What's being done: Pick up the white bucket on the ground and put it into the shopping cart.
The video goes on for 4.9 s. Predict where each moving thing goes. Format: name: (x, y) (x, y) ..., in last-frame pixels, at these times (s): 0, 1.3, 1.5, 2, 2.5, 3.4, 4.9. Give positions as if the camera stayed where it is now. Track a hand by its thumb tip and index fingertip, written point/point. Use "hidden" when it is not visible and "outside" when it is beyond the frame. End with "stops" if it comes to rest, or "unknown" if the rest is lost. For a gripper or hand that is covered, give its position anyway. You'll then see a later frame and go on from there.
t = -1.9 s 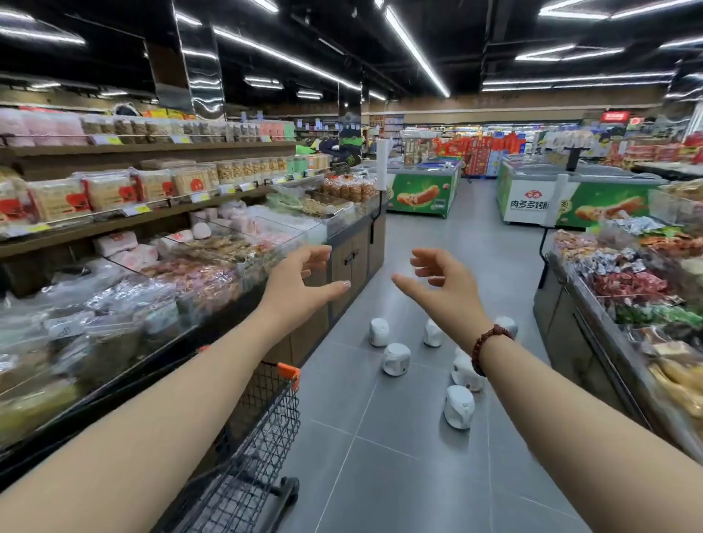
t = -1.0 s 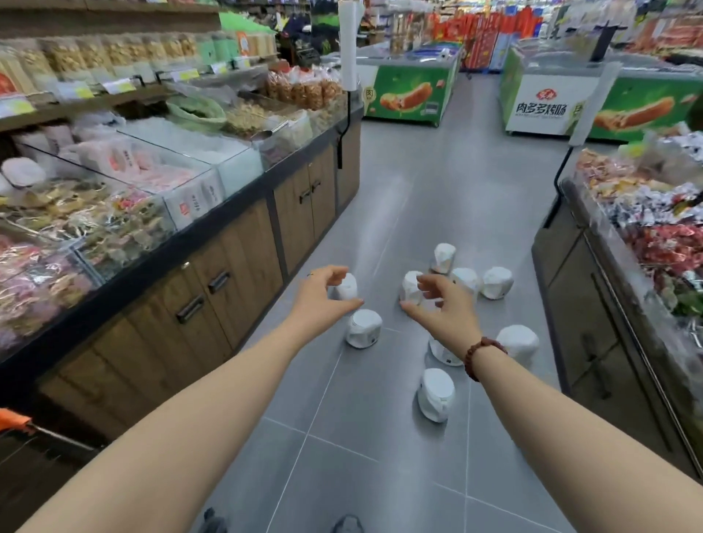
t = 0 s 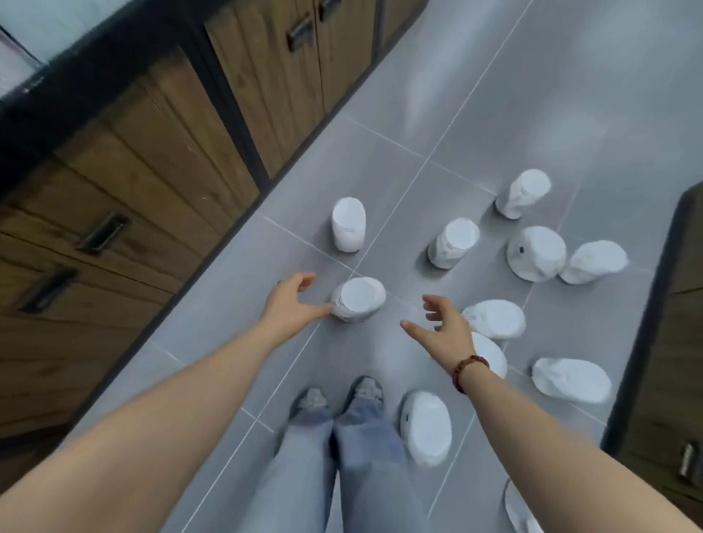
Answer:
white plastic bucket: (357, 299) (360, 299) (360, 294) (347, 223) outside hidden hidden
left hand: (331, 309)/(314, 277) (357, 316)/(345, 279) (356, 311)/(348, 272) (336, 246)/(340, 191) outside unknown
right hand: (401, 322)/(421, 298) (369, 312)/(361, 276) (369, 309)/(361, 271) (357, 248)/(353, 191) outside unknown

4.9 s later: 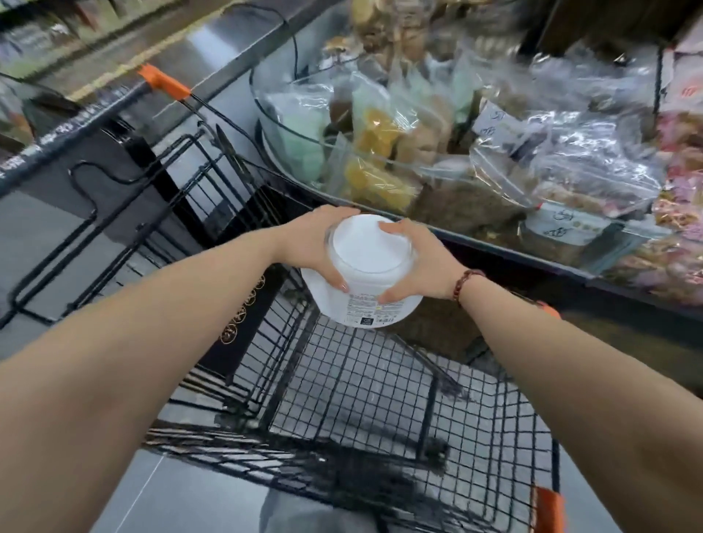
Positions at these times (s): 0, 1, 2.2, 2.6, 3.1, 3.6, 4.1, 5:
white plastic bucket: (367, 271) (339, 289) (336, 305) hidden hidden hidden hidden hidden
left hand: (349, 291)/(370, 226) (321, 313)/(340, 263) (407, 288)/(417, 262) outside unknown
right hand: (378, 298)/(380, 228) (343, 319)/(351, 268) (426, 294)/(442, 280) outside unknown

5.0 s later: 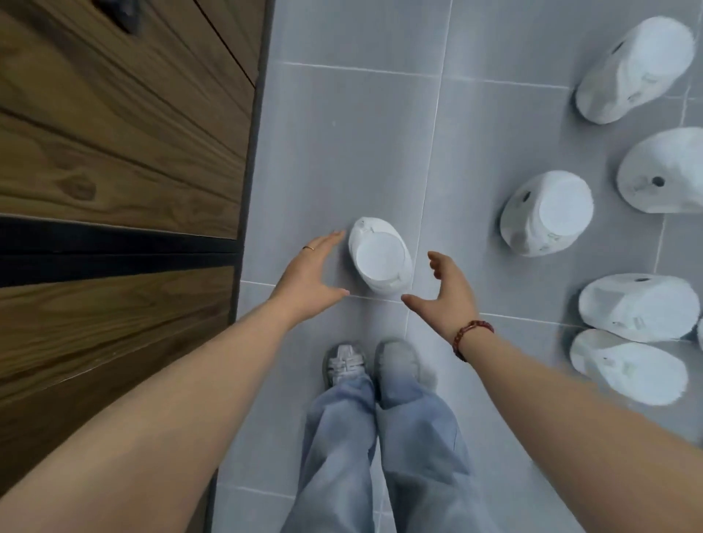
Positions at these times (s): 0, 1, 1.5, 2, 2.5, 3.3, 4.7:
white plastic bucket: (380, 255) (380, 255) (394, 230) hidden hidden hidden hidden
left hand: (346, 288)/(340, 229) (364, 274)/(386, 224) (374, 261)/(391, 180) unknown
right hand: (401, 295)/(427, 253) (366, 280)/(404, 237) (400, 273)/(421, 182) unknown

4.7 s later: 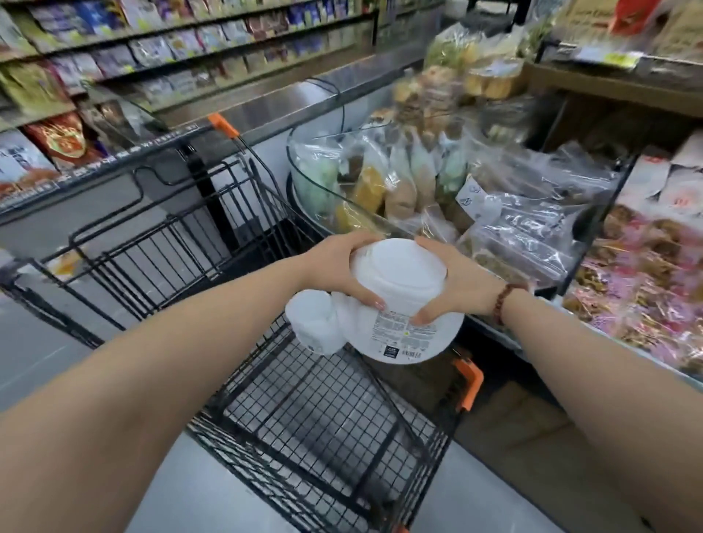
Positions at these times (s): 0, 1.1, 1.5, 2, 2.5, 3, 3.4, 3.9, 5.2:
white plastic bucket: (398, 300) (367, 346) (367, 345) (371, 348) (371, 348) hidden hidden hidden hidden
left hand: (380, 303)/(385, 241) (350, 363)/(371, 320) (349, 363)/(369, 321) (352, 354)/(367, 329) (486, 495)/(504, 464) unknown
right hand: (415, 319)/(410, 249) (364, 378)/(391, 327) (366, 378)/(389, 326) (380, 369)/(411, 348) outside unknown

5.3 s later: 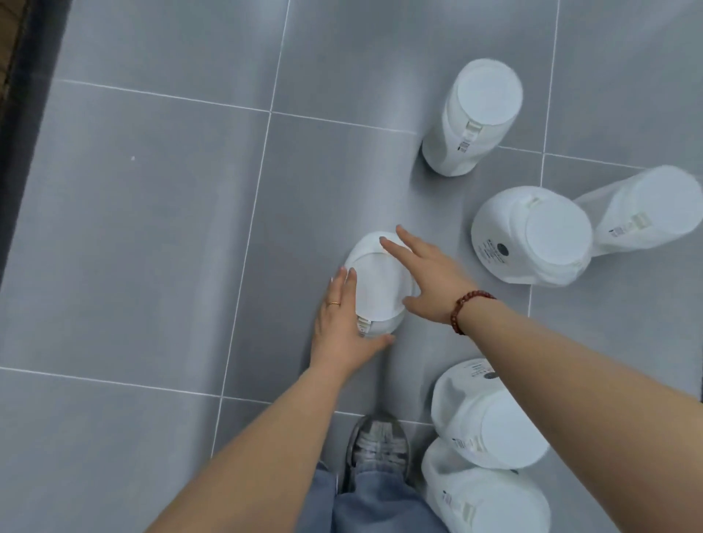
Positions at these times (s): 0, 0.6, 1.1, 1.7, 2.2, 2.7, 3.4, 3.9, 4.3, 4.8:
white plastic bucket: (379, 282) (375, 266) (368, 260) (309, 185) hidden hidden hidden hidden hidden hidden
left hand: (395, 333)/(350, 265) (377, 311)/(374, 224) (360, 299)/(362, 219) (226, 349)/outside unknown
right hand: (409, 295)/(383, 236) (365, 315)/(398, 236) (382, 299)/(384, 220) (359, 346)/(367, 15) unknown

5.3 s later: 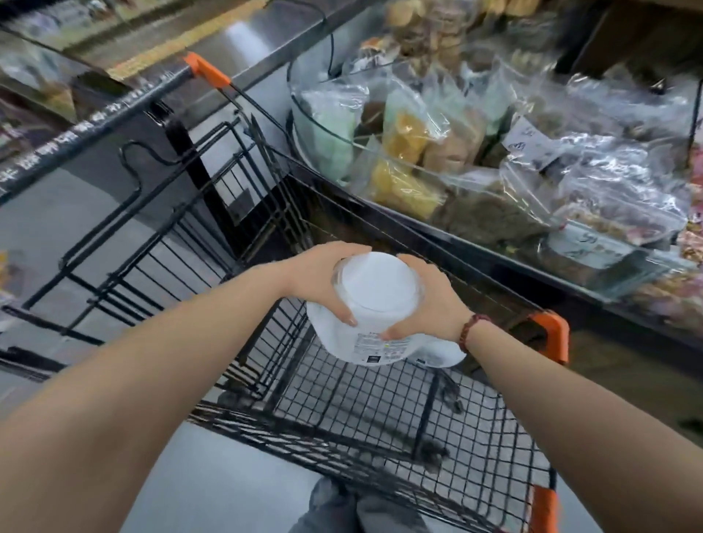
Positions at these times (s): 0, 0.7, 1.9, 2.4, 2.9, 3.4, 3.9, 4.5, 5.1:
white plastic bucket: (370, 308) (318, 317) (324, 335) hidden hidden hidden hidden hidden hidden
left hand: (353, 318)/(376, 258) (302, 350)/(328, 299) (403, 316)/(415, 300) outside outside outside outside outside outside
right hand: (377, 333)/(389, 259) (317, 355)/(346, 303) (431, 362)/(449, 347) outside unknown

